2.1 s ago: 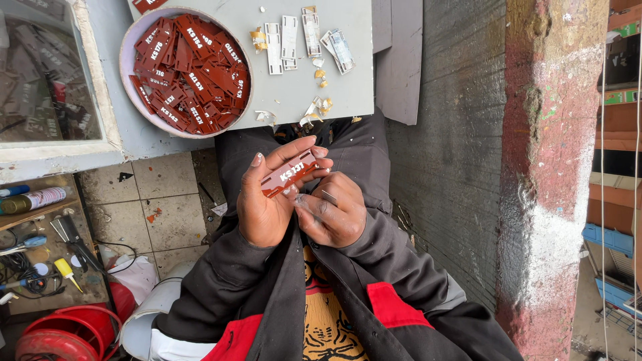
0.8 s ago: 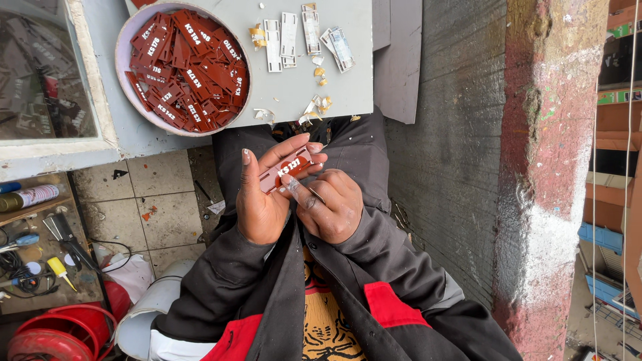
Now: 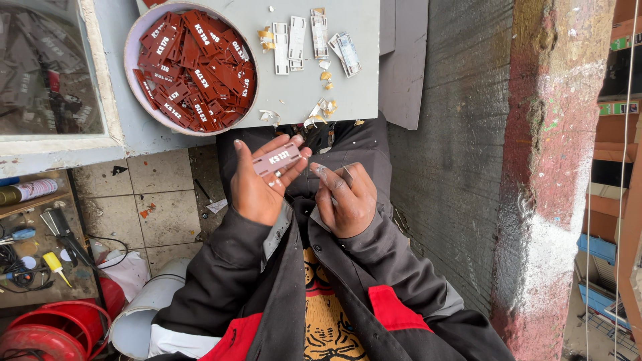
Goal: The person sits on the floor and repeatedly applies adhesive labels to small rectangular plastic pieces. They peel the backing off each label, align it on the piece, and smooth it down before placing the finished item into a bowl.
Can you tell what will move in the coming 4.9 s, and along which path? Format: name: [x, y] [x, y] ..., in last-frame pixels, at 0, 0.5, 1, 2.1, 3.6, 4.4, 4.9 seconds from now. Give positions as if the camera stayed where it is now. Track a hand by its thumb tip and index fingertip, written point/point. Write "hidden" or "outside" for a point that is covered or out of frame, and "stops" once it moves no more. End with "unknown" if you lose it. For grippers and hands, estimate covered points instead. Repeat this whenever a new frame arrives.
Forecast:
red plastic tag with peelable white covering: [281, 48] [281, 48] hidden [289, 23] [318, 217] [323, 220] [324, 216]
small metal blade: [347, 172] [364, 165] [392, 179] [383, 180] [351, 199] hidden hidden
left hand: [235, 140]/[289, 137] [230, 83]/[231, 73] [305, 48]/[286, 38] [287, 31]/[280, 29] [318, 204]/[327, 190] [323, 213]/[327, 197] [325, 212]/[328, 198]
right hand: [327, 178]/[314, 165] [341, 172]/[331, 160] [367, 183]/[362, 172] [362, 187]/[356, 169] [345, 196]/[342, 188] [349, 203]/[348, 200] [350, 203]/[349, 199]

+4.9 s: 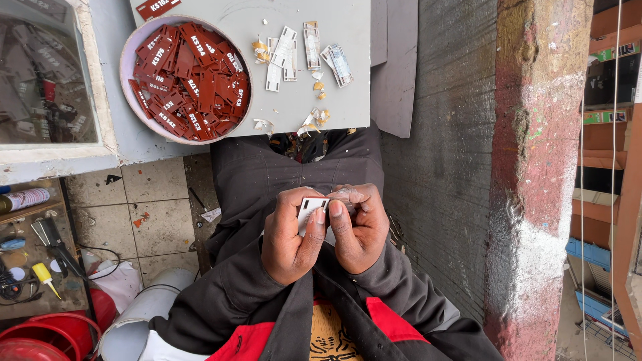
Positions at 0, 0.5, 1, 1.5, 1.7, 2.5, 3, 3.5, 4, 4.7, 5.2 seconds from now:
red plastic tag with peelable white covering: [312, 216] [311, 217] [309, 207] [306, 187] [306, 182] [305, 182] [306, 183] stops
left hand: [314, 214]/[318, 200] [316, 214]/[318, 200] [311, 205]/[316, 192] [308, 183]/[314, 173] [307, 180]/[313, 169] [306, 179]/[312, 170] [307, 180]/[312, 168] [308, 181]/[311, 171] stops
right hand: [339, 204]/[338, 200] [339, 205]/[337, 203] [336, 194]/[334, 194] [331, 174]/[329, 176] [328, 170]/[327, 172] [330, 169]/[329, 173] [328, 169]/[328, 171] [329, 171]/[329, 174] [330, 173]/[331, 180] [328, 176]/[327, 185] [328, 173]/[326, 179]

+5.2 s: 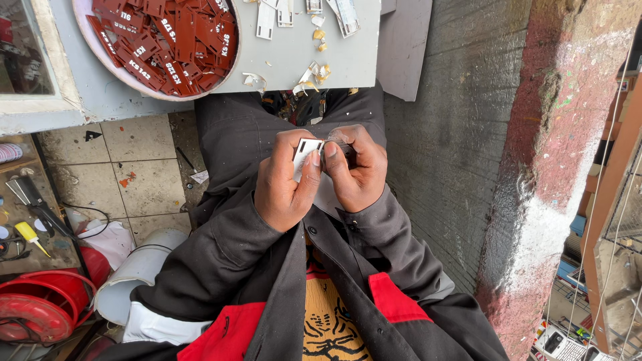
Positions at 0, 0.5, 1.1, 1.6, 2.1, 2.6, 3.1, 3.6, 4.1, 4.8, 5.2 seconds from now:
red plastic tag with peelable white covering: [306, 157] [309, 160] [311, 161] [310, 159] [325, 168] [318, 146] [303, 131] [306, 149] [301, 142] [285, 155] [290, 153]
small metal blade: [342, 149] [343, 150] [343, 152] [344, 155] [357, 148] [356, 145] [359, 147] [346, 153] [359, 151] [350, 162] [343, 173]
peeled strip of white and tan backing paper: hidden hidden hidden hidden hidden [326, 138] [330, 136] [312, 152] [316, 154] [323, 132] [324, 151]
left hand: [307, 152]/[312, 141] [312, 158]/[316, 146] [317, 156]/[321, 144] [313, 148]/[325, 116] [337, 199]/[337, 126] [326, 181]/[322, 106] [314, 167]/[306, 94] [306, 188]/[321, 116] [299, 184]/[315, 112] [278, 197]/[311, 119] [289, 162]/[315, 125]
right hand: [331, 141]/[328, 148] [332, 141]/[330, 151] [327, 148]/[332, 162] [334, 152]/[336, 164] [333, 144]/[340, 142] [342, 137]/[347, 137] [342, 143]/[347, 142] [318, 144]/[315, 139] [340, 144]/[337, 144] [330, 151]/[328, 121] [327, 179]/[324, 150]

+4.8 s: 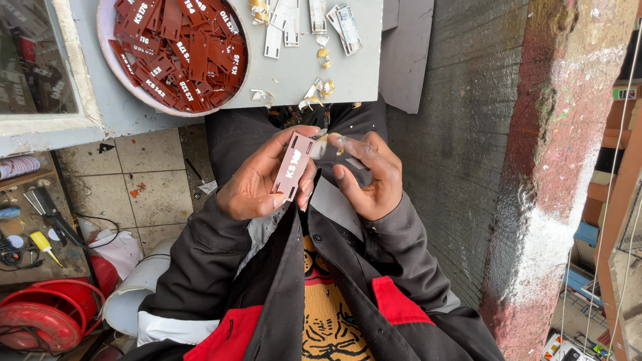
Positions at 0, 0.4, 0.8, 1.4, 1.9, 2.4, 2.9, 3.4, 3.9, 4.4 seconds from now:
red plastic tag with peelable white covering: [292, 166] [296, 165] [297, 162] [305, 163] [310, 169] [314, 171] [314, 170] [315, 167] [313, 162] [310, 162]
small metal blade: [353, 172] [345, 183] [342, 188] [338, 169] [339, 174] [337, 172] [338, 179] [348, 176] stops
peeled strip of white and tan backing paper: [327, 144] [328, 162] [323, 167] hidden hidden hidden hidden hidden hidden hidden
left hand: [284, 206]/[316, 132] [295, 173]/[320, 138] [308, 168]/[319, 138] [311, 169]/[324, 126] [314, 180]/[329, 131] [315, 174]/[333, 124] [312, 181]/[328, 129] [309, 169]/[334, 151] [307, 165]/[325, 162] [304, 165]/[324, 162]
right hand: [334, 163]/[332, 134] [331, 189]/[328, 162] [329, 193]/[322, 158] [340, 172]/[340, 147] [340, 171]/[346, 164] [340, 167]/[345, 162] [342, 175]/[347, 167] [351, 171]/[356, 165] stops

